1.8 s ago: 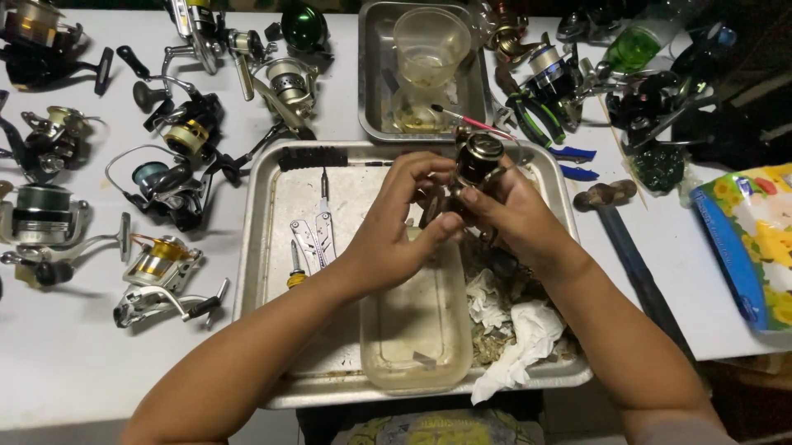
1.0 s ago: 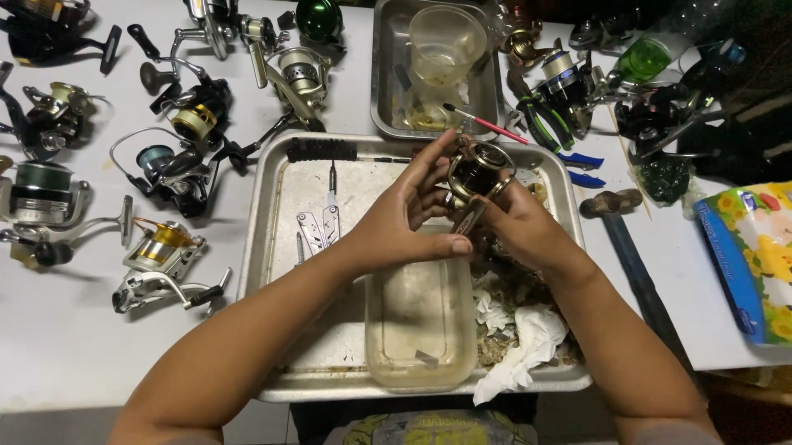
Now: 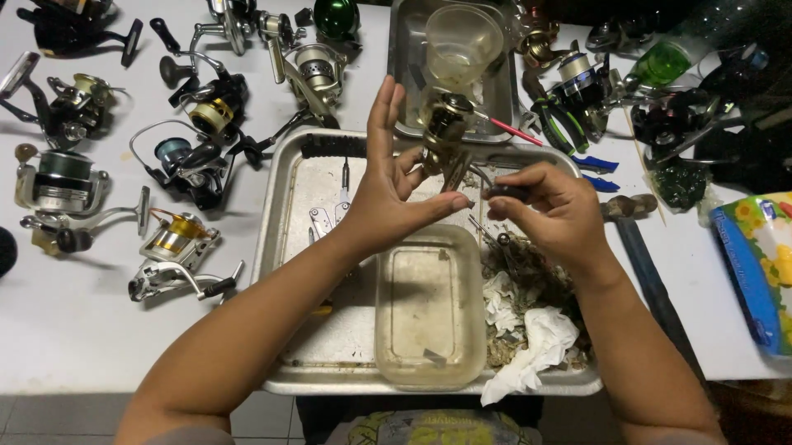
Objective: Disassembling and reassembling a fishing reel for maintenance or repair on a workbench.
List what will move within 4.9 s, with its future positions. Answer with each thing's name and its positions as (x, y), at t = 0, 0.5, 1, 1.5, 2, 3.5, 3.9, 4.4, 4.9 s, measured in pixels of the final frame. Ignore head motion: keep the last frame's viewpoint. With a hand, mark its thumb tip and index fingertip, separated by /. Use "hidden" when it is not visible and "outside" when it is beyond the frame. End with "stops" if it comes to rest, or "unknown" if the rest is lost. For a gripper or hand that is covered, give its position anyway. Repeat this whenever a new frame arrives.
black and bronze spinning reel: (447, 133) (445, 127) (445, 118) (448, 126) (446, 126) (451, 121) (457, 123) (470, 131) (442, 102)
left hand: (467, 204)/(392, 81) (453, 197)/(364, 80) (447, 188)/(345, 80) (446, 191)/(350, 82) (456, 196)/(365, 80) (445, 194)/(400, 97) (447, 206)/(400, 99) (447, 213)/(406, 103) (426, 181)/(384, 95)
right hand: (495, 206)/(500, 184) (484, 223)/(477, 200) (595, 147)/(554, 158) (574, 145)/(562, 131) (497, 203)/(507, 183) (496, 213)/(499, 198) (502, 216)/(504, 207) (540, 175)/(552, 169) (686, 160)/(693, 152)

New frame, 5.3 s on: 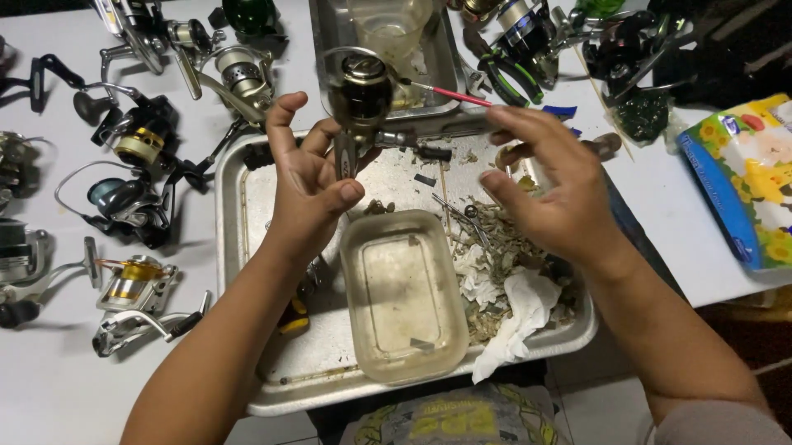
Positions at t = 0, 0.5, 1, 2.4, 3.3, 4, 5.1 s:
black and bronze spinning reel: (360, 99) (358, 113) (337, 106) (336, 106) (389, 108) (379, 102) (423, 121)
left hand: (360, 183)/(301, 99) (370, 193)/(306, 108) (340, 177)/(286, 111) (339, 166)/(294, 111) (384, 195)/(322, 114) (363, 171)/(306, 110) (366, 197)/(385, 127)
right hand: (486, 178)/(488, 121) (442, 198)/(434, 179) outside unknown

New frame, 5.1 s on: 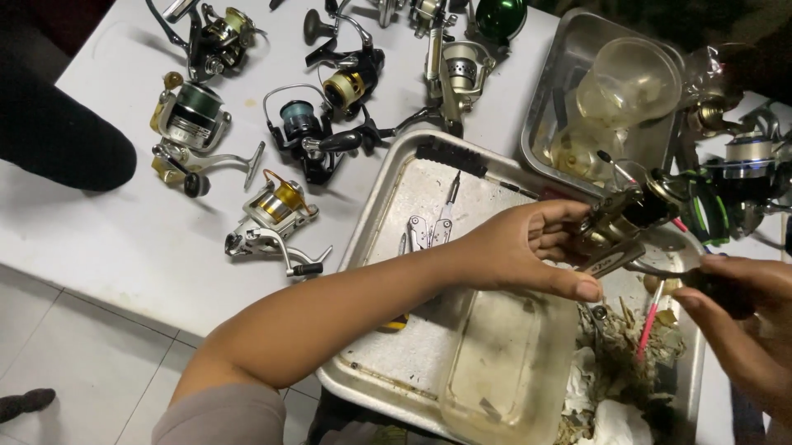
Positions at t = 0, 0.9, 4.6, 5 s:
black and bronze spinning reel: (627, 222) (618, 198) hidden hidden
left hand: (587, 292)/(596, 212) (582, 291)/(593, 192) outside unknown
right hand: (682, 298)/(704, 256) (660, 318)/(656, 289) unknown

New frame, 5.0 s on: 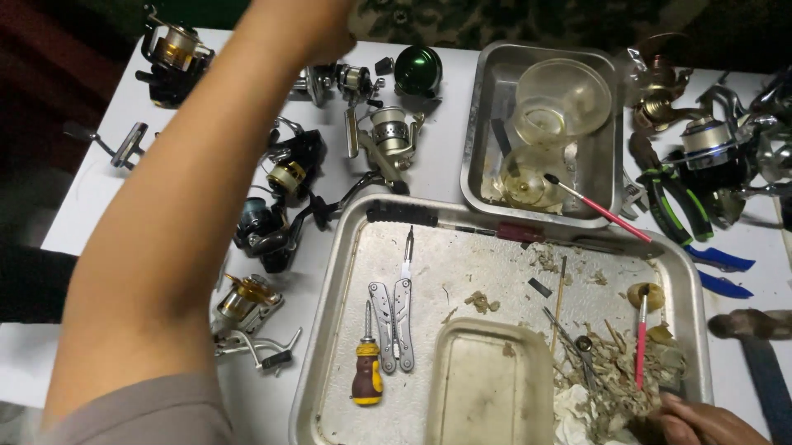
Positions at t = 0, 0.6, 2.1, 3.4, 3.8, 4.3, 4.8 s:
small round black and silver baitcasting reel: (355, 80) (352, 78) (501, 273) (519, 267) (513, 259) (520, 280) (523, 275)
right hand: (674, 436)/(659, 396) (667, 429)/(656, 393) (546, 301)/(546, 281) (569, 294)/(556, 254) (553, 307)/(553, 257) (558, 295)/(555, 282) (563, 289)/(548, 246)

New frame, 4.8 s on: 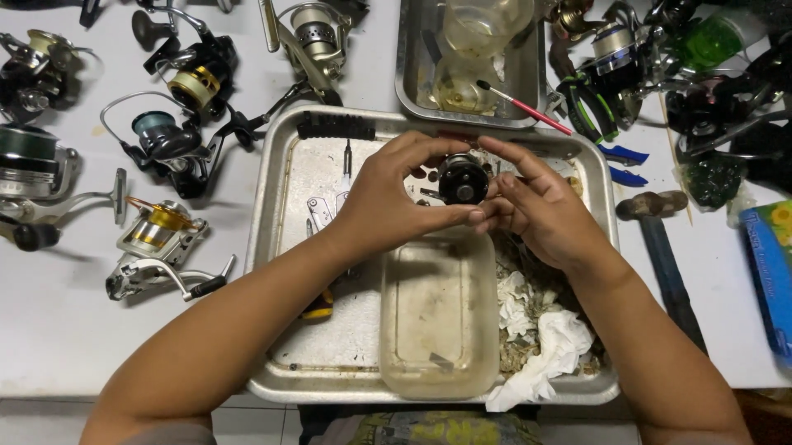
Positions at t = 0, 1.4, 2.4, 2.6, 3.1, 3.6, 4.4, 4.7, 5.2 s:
small round black and silver baitcasting reel: (463, 180) (460, 208) (463, 213) (463, 207) (462, 204) (465, 203) (484, 170) (488, 171) (486, 179)
left hand: (474, 221)/(462, 146) (477, 239)/(481, 168) (471, 233)/(478, 168) (472, 232)/(476, 168) (474, 230)/(474, 162) (480, 228)/(476, 162) (458, 196)/(476, 129) (464, 191)/(477, 134) (468, 198)/(472, 142)
right hand: (502, 179)/(486, 143) (488, 209)/(470, 179) (470, 237)/(468, 193) (470, 228)/(480, 180) (476, 228)/(499, 209) (482, 224)/(504, 211) (529, 175)/(523, 138) (529, 170)/(513, 139) (519, 171)/(493, 159)

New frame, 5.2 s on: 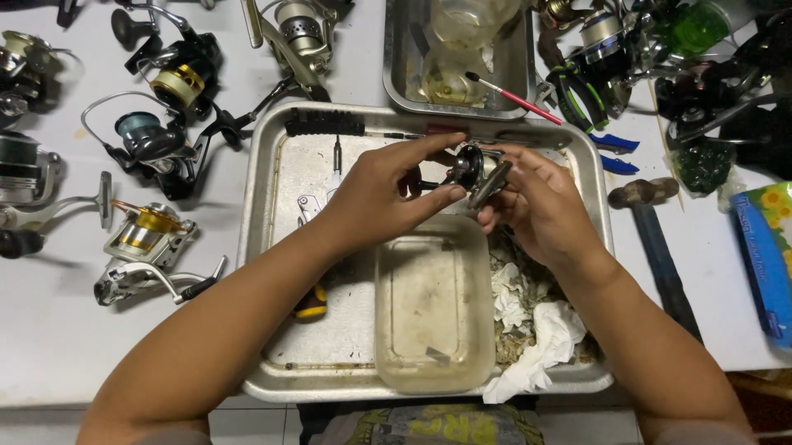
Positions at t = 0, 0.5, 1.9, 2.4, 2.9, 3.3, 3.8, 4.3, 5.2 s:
small round black and silver baitcasting reel: (478, 171) (483, 166) (492, 163) (491, 162) (487, 160) (488, 159) (489, 159) (490, 161) (483, 172)
left hand: (459, 190)/(462, 132) (453, 178)/(458, 152) (451, 172)/(455, 165) (448, 168)/(453, 156) (447, 198)/(439, 109) (449, 199)/(442, 110) (453, 196)/(442, 132) (450, 195)/(451, 133) (445, 178)/(451, 148)
right hand: (511, 162)/(484, 150) (522, 158)/(494, 151) (505, 176)/(508, 126) (502, 183)/(514, 131) (501, 184)/(517, 129) (503, 180)/(517, 125) (507, 182)/(521, 129) (506, 184)/(521, 128) (485, 205)/(507, 157)

